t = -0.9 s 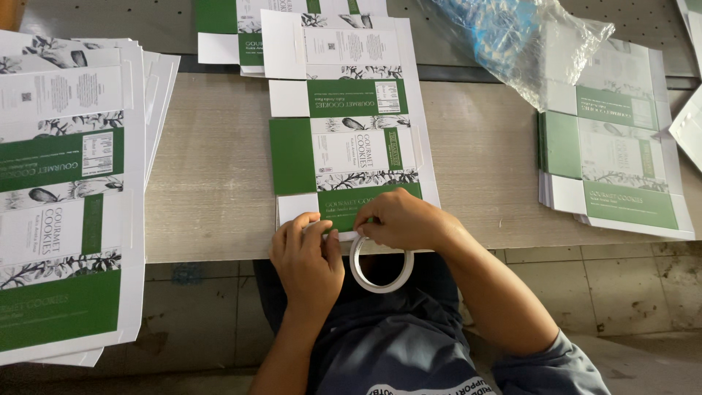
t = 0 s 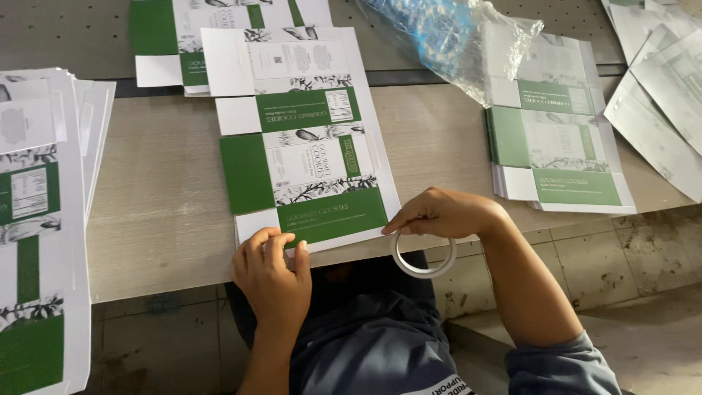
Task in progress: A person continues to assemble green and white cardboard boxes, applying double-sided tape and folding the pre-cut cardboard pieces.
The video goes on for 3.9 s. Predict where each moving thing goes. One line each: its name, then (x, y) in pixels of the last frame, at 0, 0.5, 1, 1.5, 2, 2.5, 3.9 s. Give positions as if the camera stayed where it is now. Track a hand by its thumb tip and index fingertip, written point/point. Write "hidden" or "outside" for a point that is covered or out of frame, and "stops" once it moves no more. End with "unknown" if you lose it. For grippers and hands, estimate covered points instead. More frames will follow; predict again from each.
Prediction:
roll of white double-sided tape: (423, 248) (423, 251) (421, 251) (435, 245) (438, 261) (403, 246) (385, 278)
left hand: (299, 245)/(292, 241) (300, 244)/(291, 240) (329, 235)/(330, 213) (385, 229)/(367, 202) (389, 228)/(364, 203) (380, 226)/(360, 194) (311, 248)/(307, 240)
right hand: (404, 230)/(384, 233) (409, 227)/(384, 234) (402, 227)/(383, 232) (421, 218)/(417, 219) (423, 238)/(425, 248) (410, 210)/(395, 212) (376, 252)/(364, 240)

